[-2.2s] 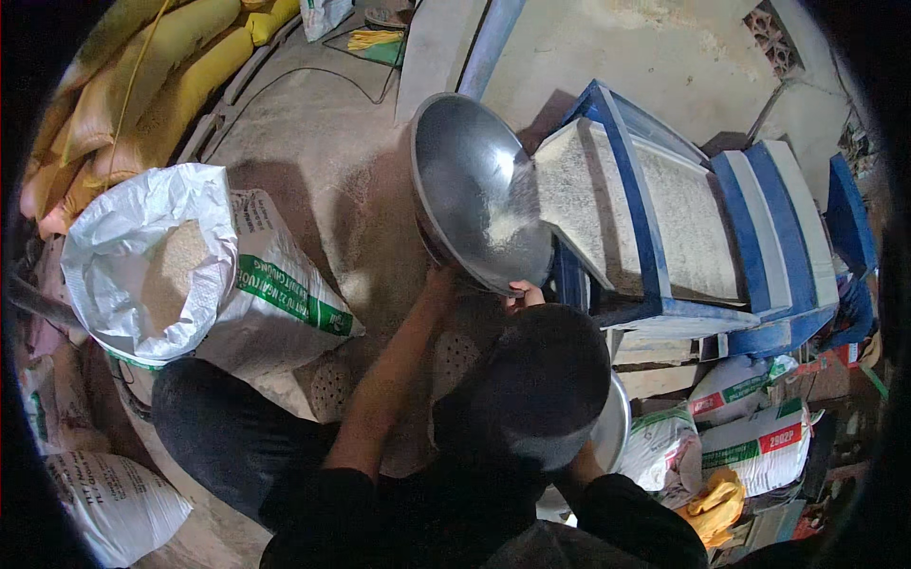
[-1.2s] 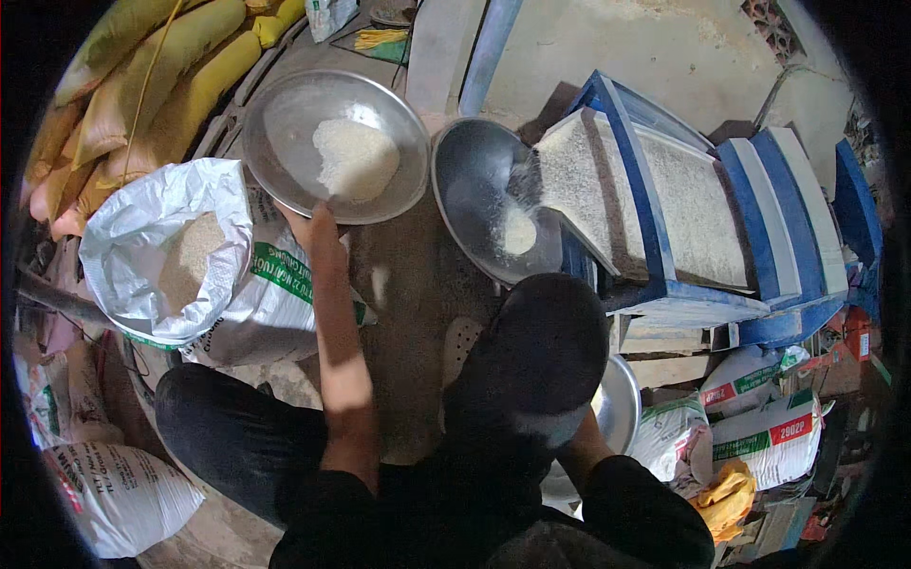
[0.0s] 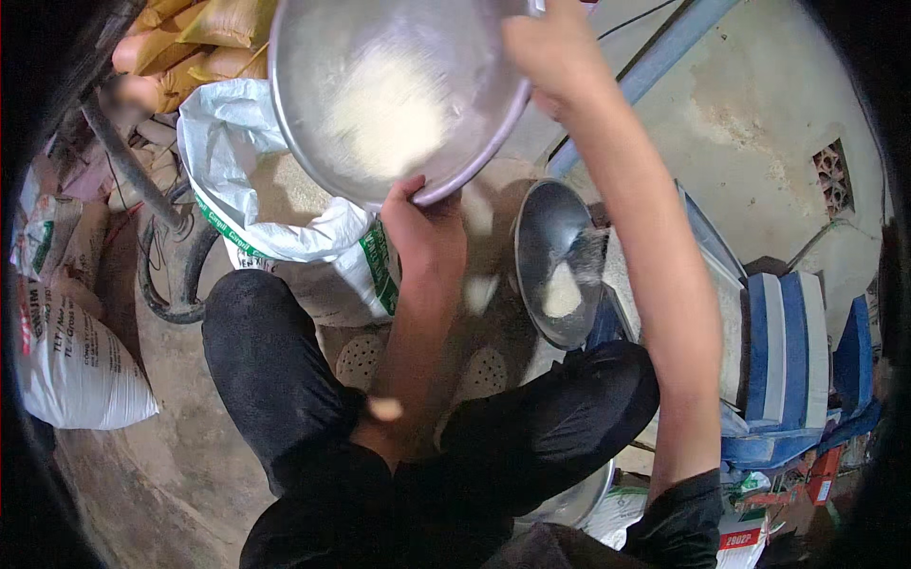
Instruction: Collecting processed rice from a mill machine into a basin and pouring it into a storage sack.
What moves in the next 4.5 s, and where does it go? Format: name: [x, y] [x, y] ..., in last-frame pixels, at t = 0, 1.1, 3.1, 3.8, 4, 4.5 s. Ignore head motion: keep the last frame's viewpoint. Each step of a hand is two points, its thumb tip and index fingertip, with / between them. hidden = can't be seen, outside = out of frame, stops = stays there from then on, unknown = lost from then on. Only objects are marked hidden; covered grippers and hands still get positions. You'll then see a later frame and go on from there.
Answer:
large shiny steel basin: [555, 263] [555, 263] [511, 135] [509, 100] [468, 85] [326, 73]
dull dented aluminium basin: [399, 78] [520, 106] [598, 275] [570, 274] stops
left hand: [422, 175]/[427, 165] [475, 179]/[440, 143] [431, 195]/[407, 161] [456, 189]/[451, 183] [423, 179]/[429, 167] [400, 162]/[414, 138]
right hand: [517, 16]/outside [578, 184]/[576, 170] [571, 327]/[565, 313] [640, 109]/[641, 83] [603, 27]/outside unknown

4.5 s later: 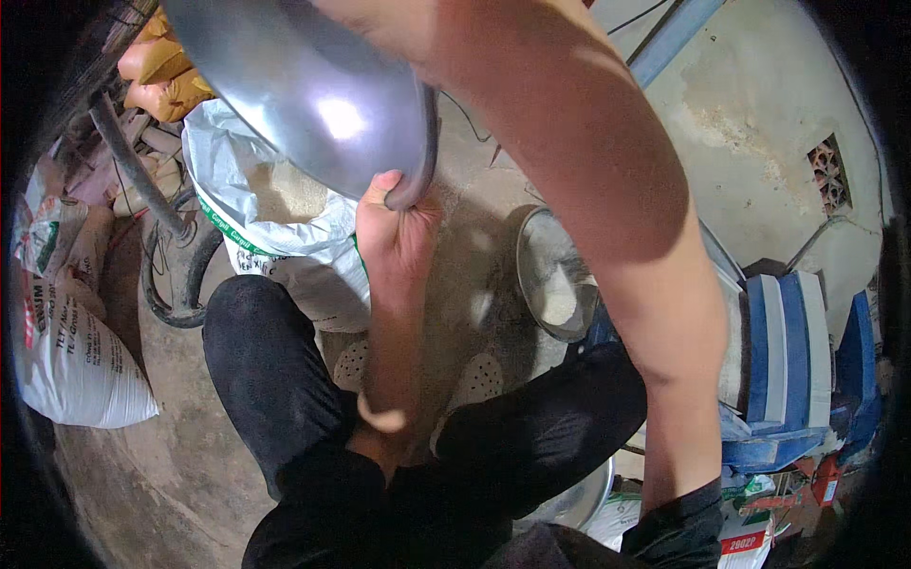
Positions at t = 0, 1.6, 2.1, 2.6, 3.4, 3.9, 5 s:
large shiny steel basin: [310, 88] [561, 234] [577, 253] [557, 261] [558, 248] stops
dull dented aluminium basin: [555, 276] hidden [504, 230] [447, 142] [397, 99] [282, 70] [326, 57]
left hand: [389, 170]/[400, 147] [527, 305]/[522, 297] [475, 253]/[459, 242] [412, 200]/[394, 184] [384, 187]/[402, 168] [334, 164]/[345, 152] [376, 195]/[378, 184]

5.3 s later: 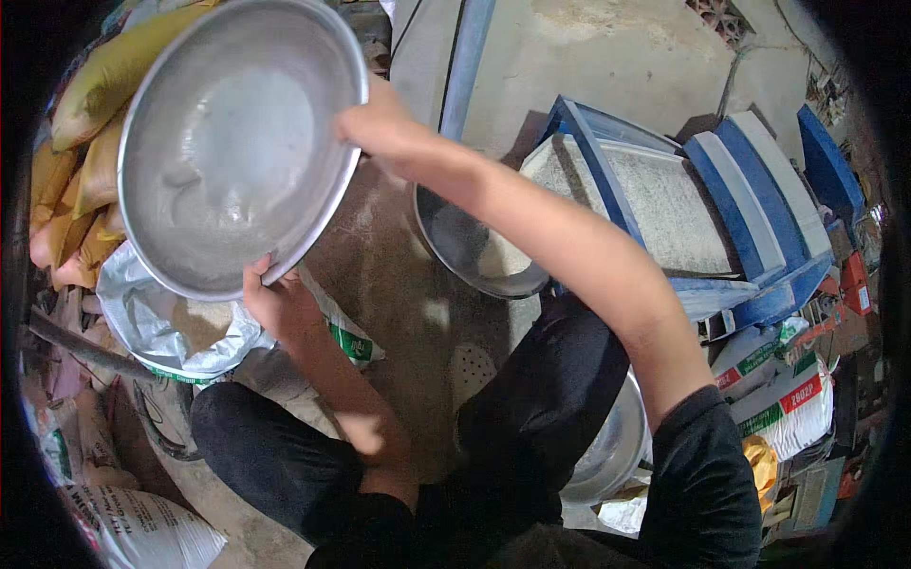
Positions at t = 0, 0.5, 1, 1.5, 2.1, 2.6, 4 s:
large shiny steel basin: [477, 242] [477, 242] [460, 247] [431, 235] [358, 207] [341, 200] [183, 259]
dull dented aluminium basin: [242, 147] [350, 127] [481, 176] [494, 209] [516, 227] [495, 231] [495, 231]
left hand: [255, 255]/[258, 239] [400, 203]/[306, 188] [454, 239]/[421, 220] [427, 271]/[427, 272] [341, 250]/[303, 243] [335, 264]/[307, 254] [292, 265]/[287, 260]
right hand: [334, 125]/[325, 91] [457, 176]/[445, 171] [502, 246]/[489, 243] [517, 272]/[515, 274] [532, 286]/[531, 287] [512, 269]/[492, 290] unknown

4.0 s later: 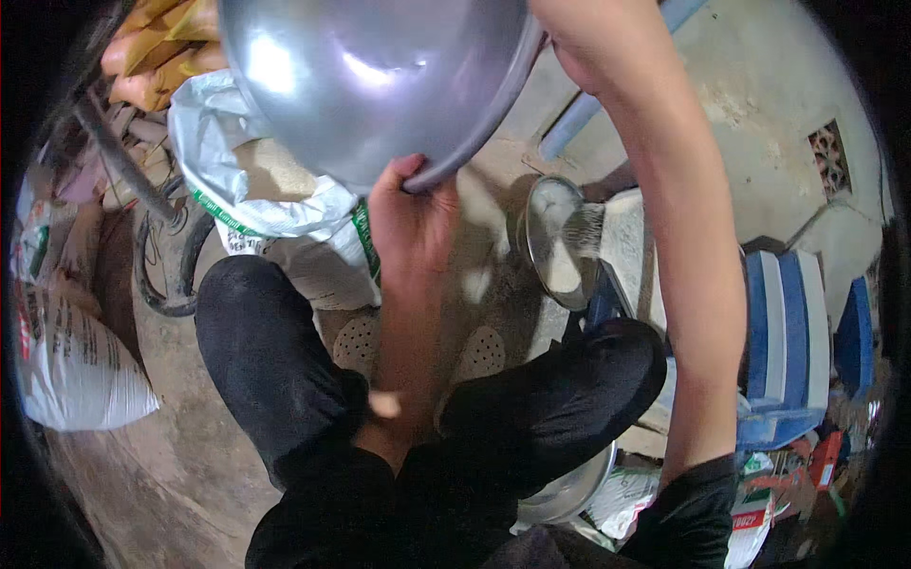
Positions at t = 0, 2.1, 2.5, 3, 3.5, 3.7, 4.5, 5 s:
large shiny steel basin: [382, 71] [574, 242] [551, 236] [553, 247] stops
dull dented aluminium basin: [561, 242] [472, 148] [456, 109] [499, 77] [320, 79] [289, 54] [357, 55] [358, 83]
left hand: [405, 166]/[404, 158] [415, 186]/[395, 165] [419, 162]/[403, 143] [464, 143]/[461, 138] [398, 150]/[408, 131] [392, 149]/[408, 109] [385, 147]/[393, 127] [379, 166]/[359, 156]

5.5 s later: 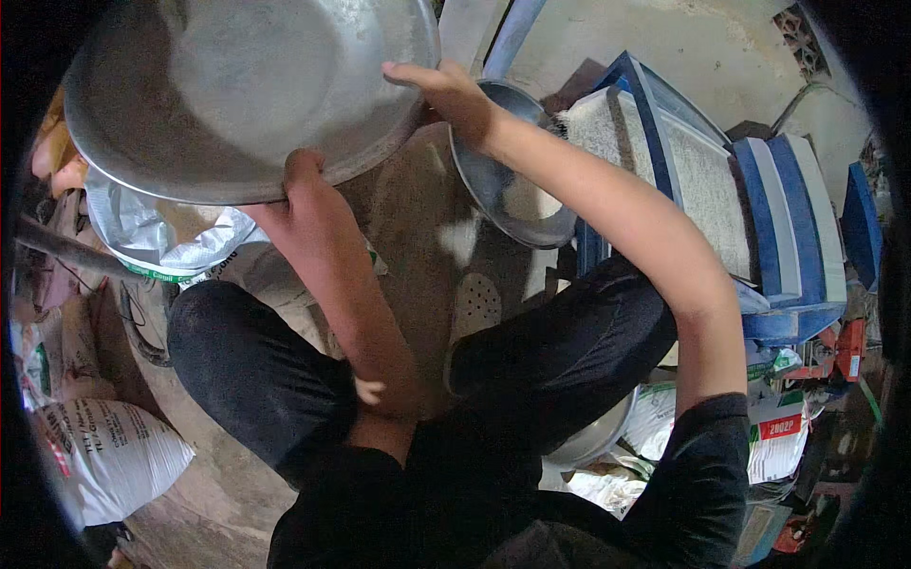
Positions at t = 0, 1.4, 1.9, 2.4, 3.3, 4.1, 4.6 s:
large shiny steel basin: [512, 178] [512, 178] [512, 178] [512, 178] [512, 178] [480, 187] [388, 137]
dull dented aluminium basin: [249, 78] [275, 71] [285, 67] [283, 75] [392, 59] [520, 113] [523, 139]
left hand: [310, 153]/[260, 145] [334, 142]/[259, 133] [341, 141]/[270, 132] [341, 149]/[267, 140] [390, 129]/[333, 99] [494, 122]/[470, 98] [503, 145]/[485, 122]
right hand: [389, 77]/[385, 73] [410, 52]/[405, 60] [416, 49]/[411, 63] [418, 51]/[408, 62] [534, 194]/[531, 199] [497, 246]/[496, 241] [423, 235]/[417, 219]

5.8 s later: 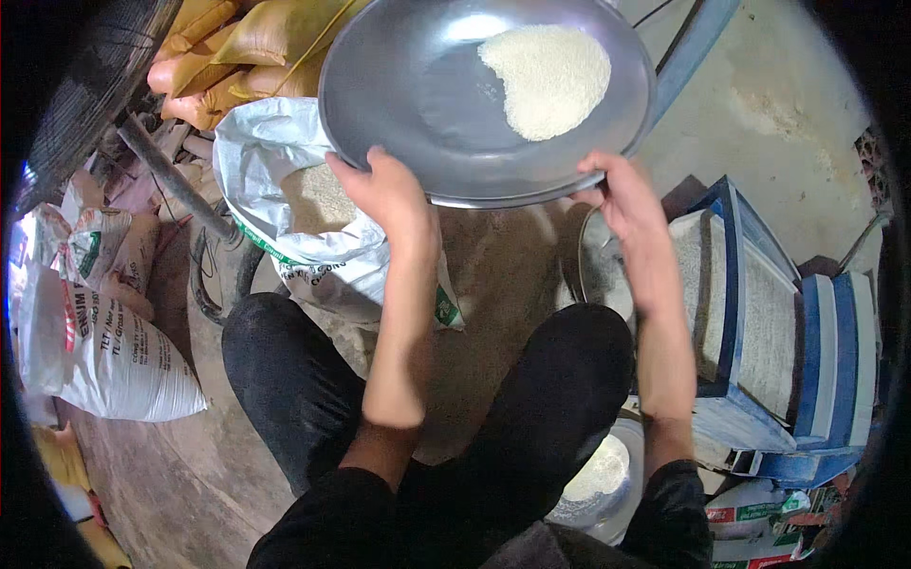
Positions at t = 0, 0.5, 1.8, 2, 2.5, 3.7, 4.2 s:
large shiny steel basin: [487, 92] [360, 90] [521, 176] [507, 185] [529, 184] stops
left hand: [377, 149]/[338, 149] [390, 200]/[367, 199] [472, 208]/[474, 206] [472, 221]/[474, 218] [528, 236]/[519, 225] [594, 257]/[606, 259] [450, 112]/[466, 99]
right hand: [581, 156]/[576, 151] [444, 2]/outside [605, 267]/[603, 266] [603, 305]/[611, 305] [609, 301]/[608, 304] [626, 281]/[617, 268] [491, 105]/[476, 102]

